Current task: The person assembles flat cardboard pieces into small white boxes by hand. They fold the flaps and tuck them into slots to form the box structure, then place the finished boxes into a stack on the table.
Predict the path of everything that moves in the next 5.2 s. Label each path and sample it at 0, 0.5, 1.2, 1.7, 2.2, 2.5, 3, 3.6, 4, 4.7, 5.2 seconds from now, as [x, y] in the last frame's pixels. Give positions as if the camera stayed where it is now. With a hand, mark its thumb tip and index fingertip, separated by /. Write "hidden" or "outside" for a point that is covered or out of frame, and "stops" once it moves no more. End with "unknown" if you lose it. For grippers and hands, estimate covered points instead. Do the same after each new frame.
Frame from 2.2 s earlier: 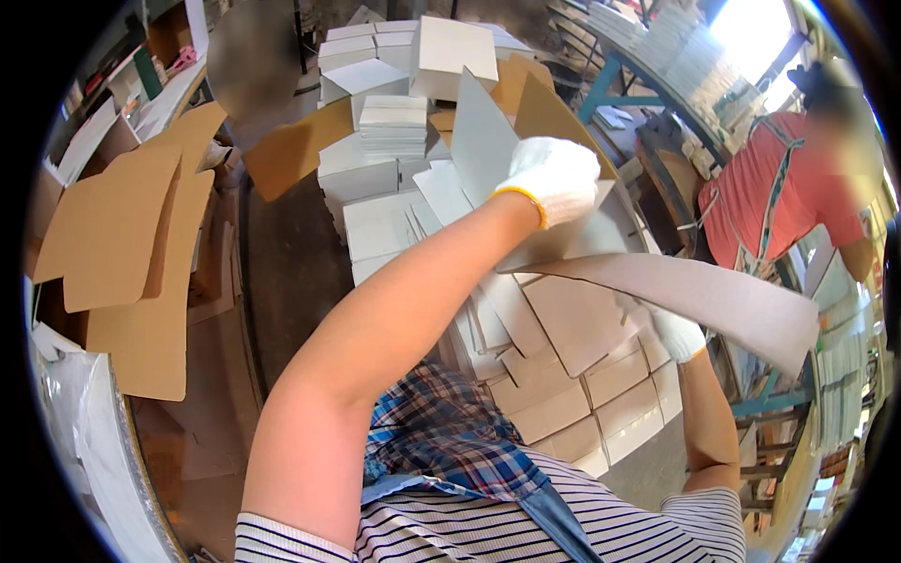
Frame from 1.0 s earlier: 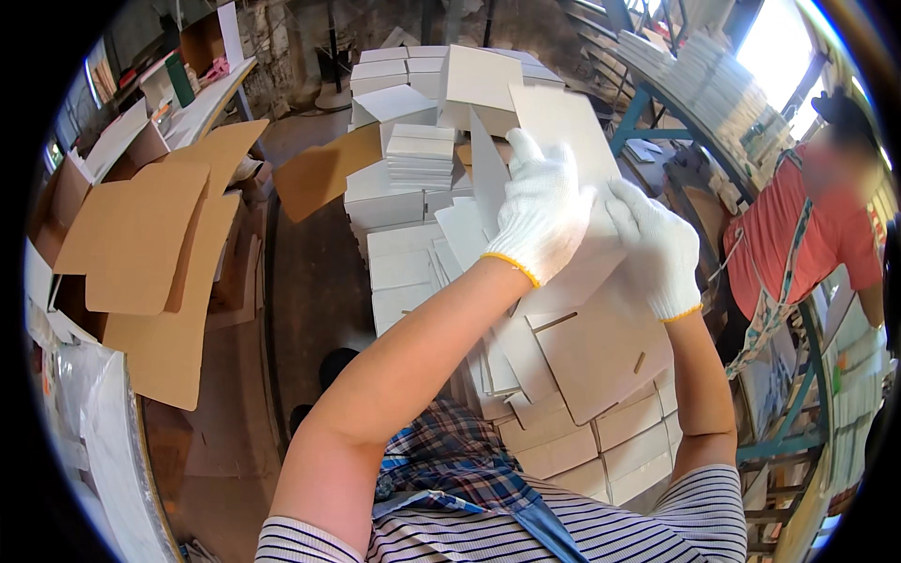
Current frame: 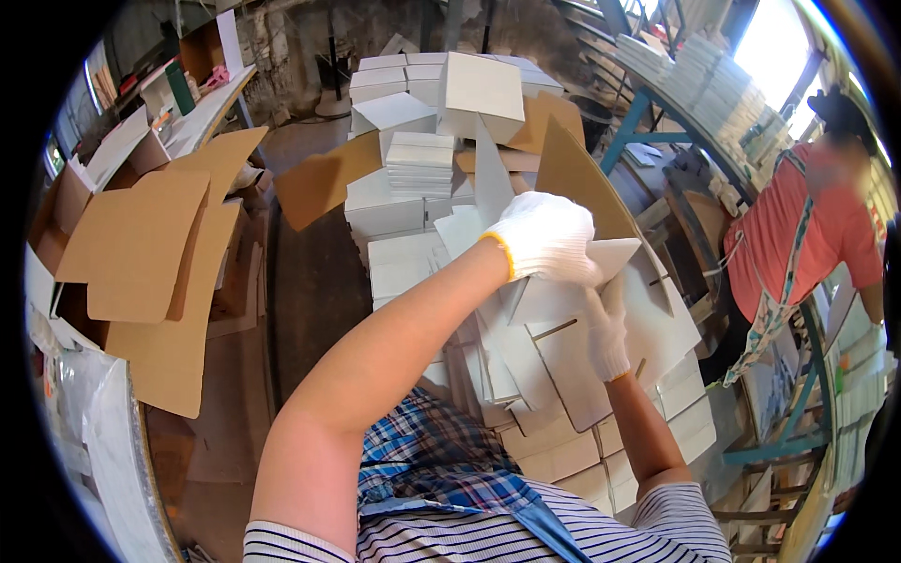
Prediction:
white and brown folding cardboard box: [570, 232] [564, 233] [557, 216] [571, 193] [575, 192] [562, 214] [557, 221] [544, 226] [541, 216] [556, 228] [582, 265]
left hand: [587, 266]/[565, 255] [599, 259]/[580, 249] [602, 261]/[587, 256] [630, 248]/[628, 238] [630, 246]/[630, 242] [617, 256]/[611, 247] [572, 259]/[555, 259] [574, 267]/[557, 257] [593, 247]/[586, 212] [598, 288]/[569, 272] [635, 346]/[613, 340]
right hand: [584, 284]/[597, 259] [601, 280]/[602, 270] [594, 236]/[585, 229] [590, 201]/[586, 197] [588, 208]/[582, 204] [573, 223]/[564, 219] [638, 182]/[625, 165] [628, 247]/[603, 243] [636, 223]/[607, 228] [653, 233]/[633, 232] [691, 296]/[674, 286]

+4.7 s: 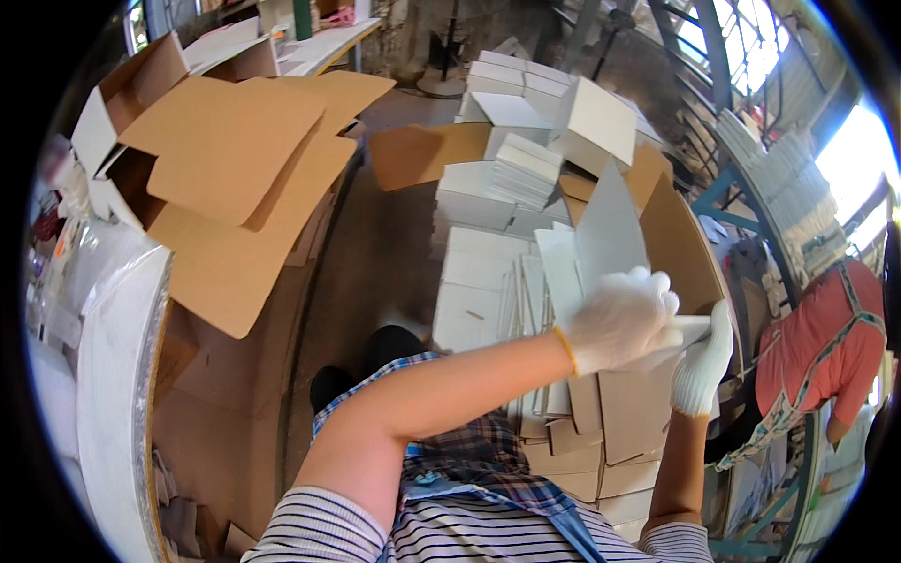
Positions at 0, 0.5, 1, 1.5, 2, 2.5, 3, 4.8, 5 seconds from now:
white and brown folding cardboard box: [650, 274] [661, 315] [696, 335] [687, 344] [657, 321] [639, 282] [652, 292] [630, 300] [632, 302]
left hand: [673, 339]/[653, 317] [687, 397]/[673, 386] [708, 441]/[725, 421] [707, 407]/[722, 380] [697, 401]/[705, 381] [416, 252]/[420, 267] [536, 206]/[539, 211] [517, 301]/[504, 299] [558, 299]/[547, 299]
right hand: [724, 306]/[707, 299] [737, 370]/[725, 357] [766, 389]/[754, 374] [765, 398]/[748, 375] [755, 357]/[734, 341] [745, 302]/[719, 291] [743, 296]/[714, 286] [731, 266]/[705, 259] [732, 268]/[706, 261]

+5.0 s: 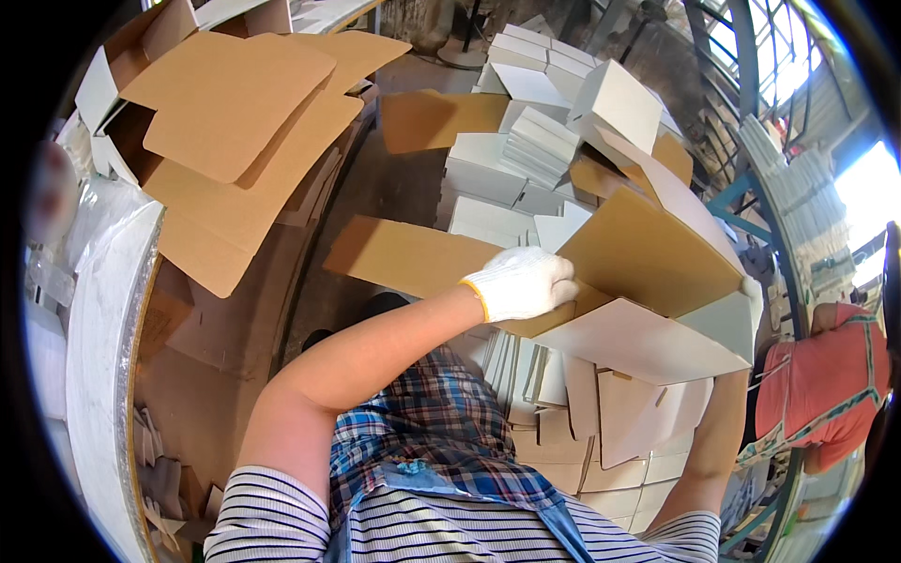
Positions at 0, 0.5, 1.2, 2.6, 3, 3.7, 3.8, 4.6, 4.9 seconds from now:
white and brown folding cardboard box: [641, 296] [631, 289] [617, 299] [615, 313] [616, 311] [616, 324] [613, 320] [622, 310] [626, 318]
left hand: [564, 283]/[553, 282] [585, 260]/[562, 251] [581, 274]/[556, 273] [557, 319]/[537, 297] [551, 318]/[536, 297] [555, 321]/[530, 295] [552, 321]/[528, 296] [581, 286]/[540, 285] [579, 318]/[557, 314]
right hand: [746, 275]/[720, 264] [744, 265]/[719, 257] [655, 391]/[677, 321] [632, 353]/[637, 340] [640, 347]/[644, 332] [640, 410]/[642, 396] [645, 398]/[647, 387] [650, 326]/[649, 303] [649, 306]/[652, 260]

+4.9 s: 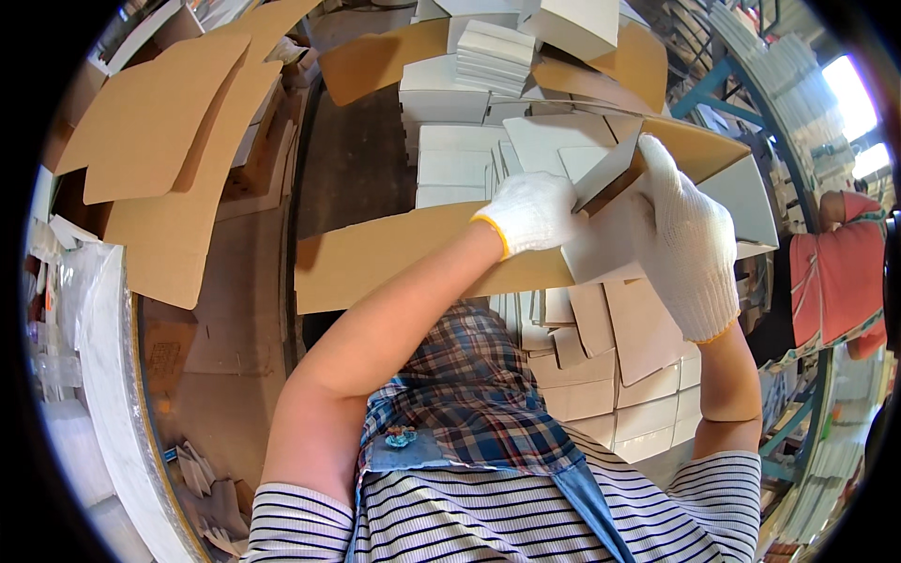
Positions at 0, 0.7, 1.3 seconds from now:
left hand: [575, 223]/[550, 223] [573, 239]/[562, 229] [491, 299]/[497, 300]
right hand: [650, 197]/[643, 144] [631, 182]/[636, 176] [651, 154]/[656, 155]

